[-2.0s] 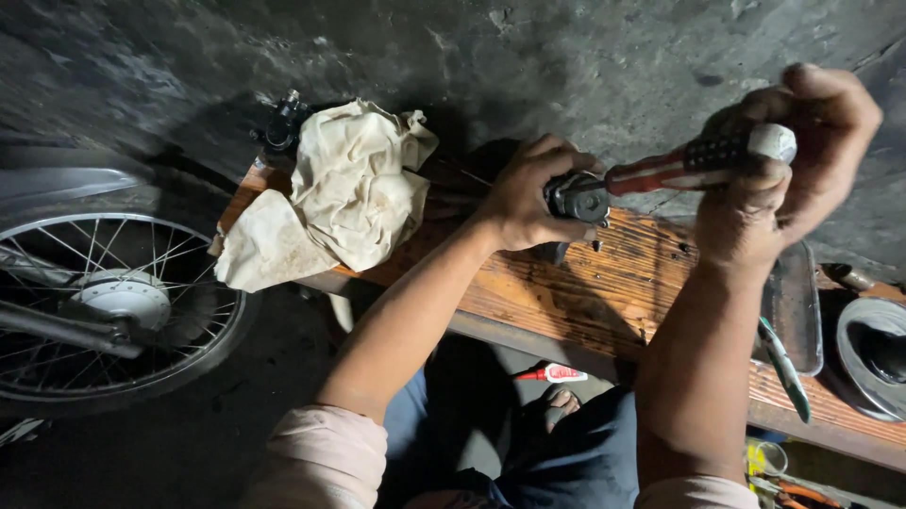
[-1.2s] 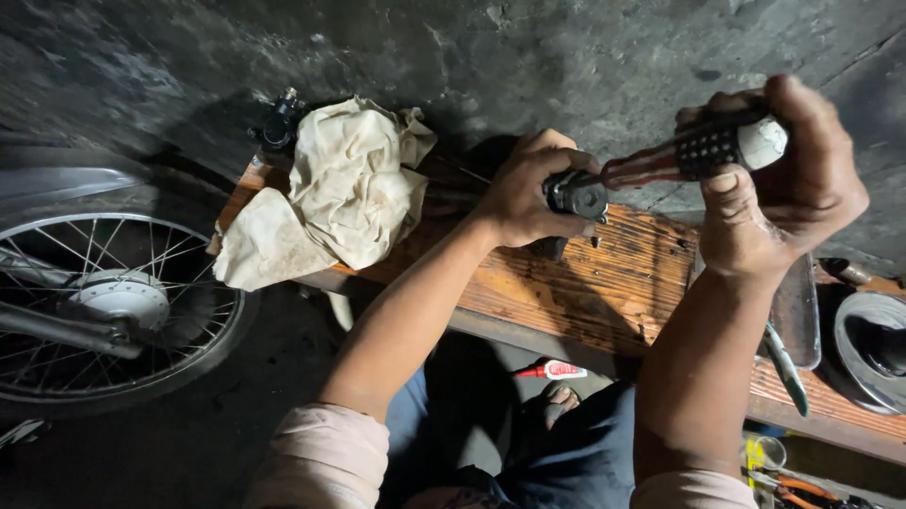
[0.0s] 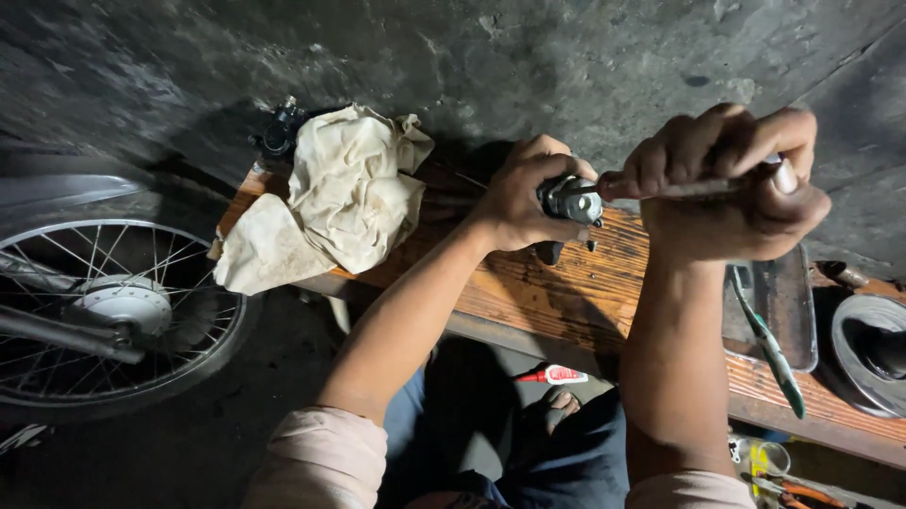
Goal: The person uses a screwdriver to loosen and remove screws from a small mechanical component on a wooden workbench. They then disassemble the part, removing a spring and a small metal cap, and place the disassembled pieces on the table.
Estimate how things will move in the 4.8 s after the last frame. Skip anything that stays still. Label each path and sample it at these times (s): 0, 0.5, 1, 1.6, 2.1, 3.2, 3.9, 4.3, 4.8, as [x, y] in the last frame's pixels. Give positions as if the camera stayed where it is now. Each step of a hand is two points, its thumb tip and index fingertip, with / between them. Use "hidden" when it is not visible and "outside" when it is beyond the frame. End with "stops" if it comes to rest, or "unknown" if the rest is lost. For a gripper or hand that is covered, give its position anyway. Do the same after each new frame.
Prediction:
screwdriver with flag-pattern handle: [677, 185] [685, 186] [672, 180] [666, 193] [667, 173] [682, 159] [686, 163] [686, 152] [677, 145]
right hand: [770, 175]/[737, 165] [774, 166]/[727, 161] [818, 165]/[732, 145] [846, 170]/[716, 158] [799, 170]/[749, 129] [723, 171]/[788, 79] [799, 155]/[751, 128] [768, 155]/[786, 80] [718, 166]/[808, 79]

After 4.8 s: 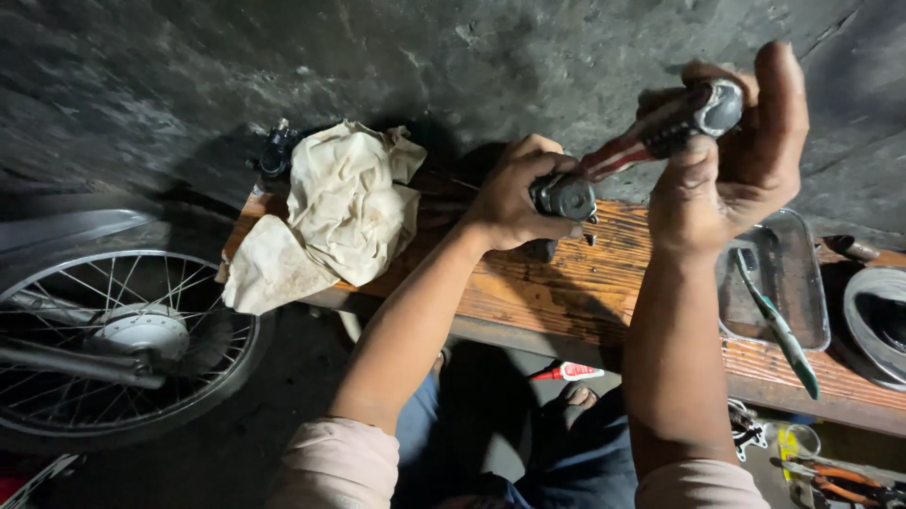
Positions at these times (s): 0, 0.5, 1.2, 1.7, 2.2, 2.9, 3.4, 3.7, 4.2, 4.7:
screwdriver with flag-pattern handle: [654, 137] [656, 138] [656, 147] [659, 144] [660, 151] [658, 157] [657, 147] stops
right hand: [695, 155]/[777, 61] [700, 159]/[763, 68] [711, 161]/[751, 86] [715, 158]/[789, 79] [709, 171]/[781, 88] [706, 178]/[757, 98] [709, 168]/[764, 88] [708, 164]/[769, 83] [704, 161]/[770, 83] [688, 164]/[765, 90]

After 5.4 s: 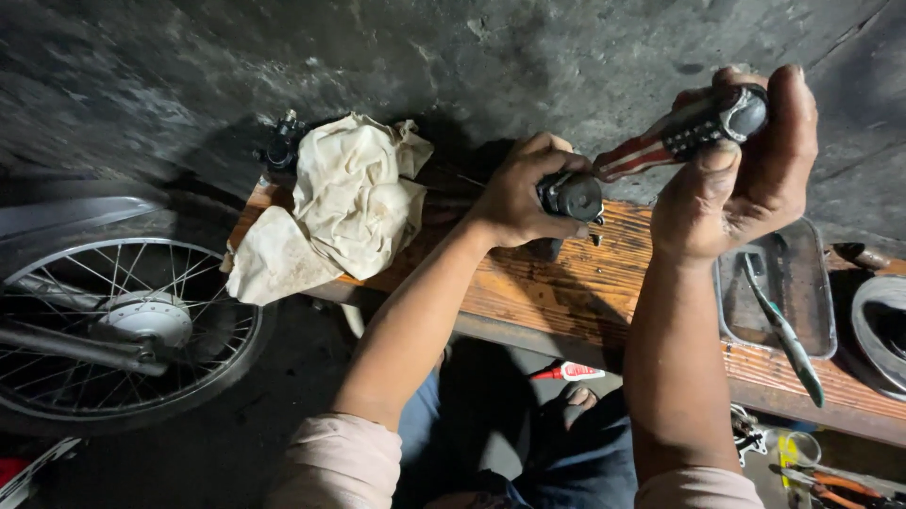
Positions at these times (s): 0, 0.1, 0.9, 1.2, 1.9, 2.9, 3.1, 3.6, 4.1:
right hand: [726, 160]/[791, 78] [728, 164]/[786, 87] [692, 160]/[771, 84] [718, 161]/[769, 80] [719, 152]/[773, 76] [715, 149]/[744, 97] [695, 164]/[743, 76] [733, 146]/[758, 91] [716, 157]/[759, 79]

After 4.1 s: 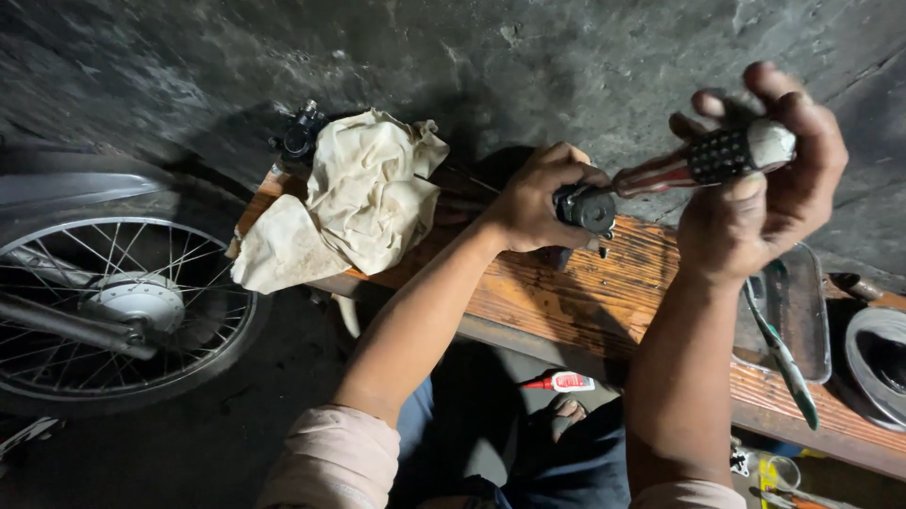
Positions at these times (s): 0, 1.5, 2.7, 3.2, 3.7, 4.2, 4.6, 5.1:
screwdriver with flag-pattern handle: [691, 164] [712, 186] [679, 193] [727, 199] [766, 206] [785, 217] [790, 220] [808, 226]
metal carburetor body: [569, 216] [567, 219] [571, 218] [574, 235] [598, 228] [581, 217] stops
round metal cap: [595, 211] [595, 212] [593, 216] [597, 238] [613, 251] [641, 278] [661, 309] [648, 300]
small metal screw: hidden hidden [621, 252] [656, 253] [695, 255] stops
left hand: [593, 242]/[602, 187] [596, 249]/[605, 194] [590, 252]/[603, 193] [593, 260]/[609, 210] [614, 265]/[635, 223] [644, 290]/[678, 252] [679, 338]/[705, 335] [660, 318]/[667, 324]
right hand: [744, 176]/[791, 104] [743, 198]/[831, 134] [691, 183]/[712, 148] [758, 166]/[799, 150] [807, 175]/[858, 155] [828, 188]/[883, 164] [839, 190]/[893, 165] [860, 193]/outside

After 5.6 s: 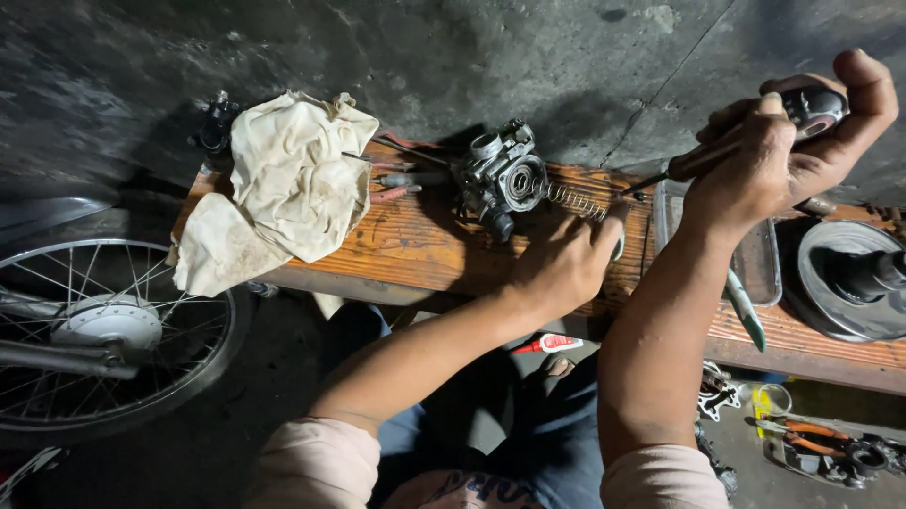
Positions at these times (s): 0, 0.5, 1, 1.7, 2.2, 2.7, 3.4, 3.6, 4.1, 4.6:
screwdriver with flag-pattern handle: [729, 147] [738, 154] [743, 155] [607, 163] [578, 182] [629, 163] [602, 157] [594, 156] hidden hidden
long coil spring: [571, 199] [571, 199] [571, 199] hidden hidden [574, 135] hidden hidden hidden hidden
left hand: [605, 239]/[616, 224] [614, 230]/[610, 235] [602, 237]/[597, 241] [516, 222]/[532, 140] [512, 209]/[534, 136] [508, 209]/[529, 142] [508, 220]/[528, 147] [507, 220]/[526, 144] [504, 218]/[518, 143] [504, 216]/[516, 140]
right hand: [776, 107]/[837, 70] [797, 123]/[872, 76] [811, 111]/[852, 86] [551, 163]/[582, 162] [537, 208]/[553, 183] [598, 178]/[603, 164] [570, 182]/[581, 163] [556, 162]/[576, 141] [548, 173]/[547, 149] [537, 183]/[537, 157]

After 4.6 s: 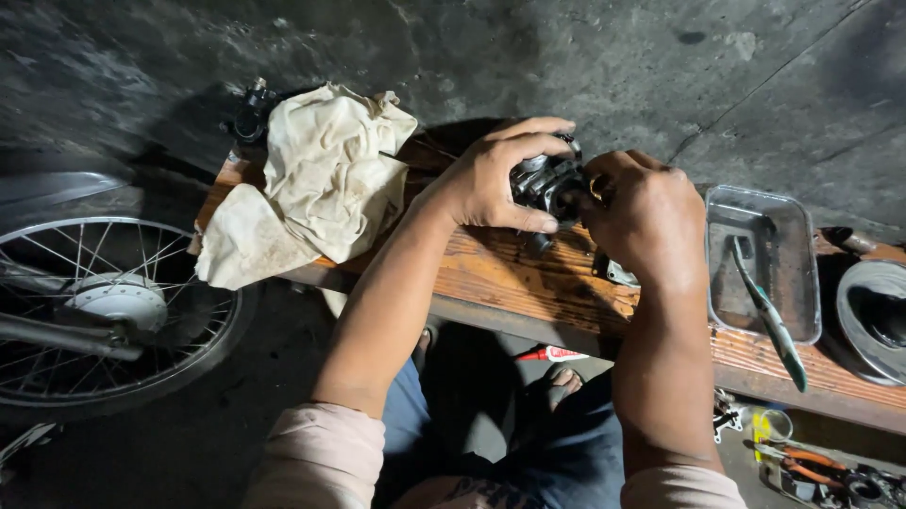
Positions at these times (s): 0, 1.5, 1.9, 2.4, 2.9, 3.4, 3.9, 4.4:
screwdriver with flag-pattern handle: hidden [706, 186] [699, 181] [700, 193] [680, 241] [675, 246] hidden hidden
left hand: [553, 233]/[572, 155] [540, 225]/[556, 157] stops
right hand: [585, 200]/[588, 174] [674, 175]/[712, 156] [682, 170]/[707, 163] [710, 188]/[718, 172] [682, 276]/[666, 231] [635, 304]/[672, 242] [598, 228]/[597, 209] [616, 241]/[610, 224]

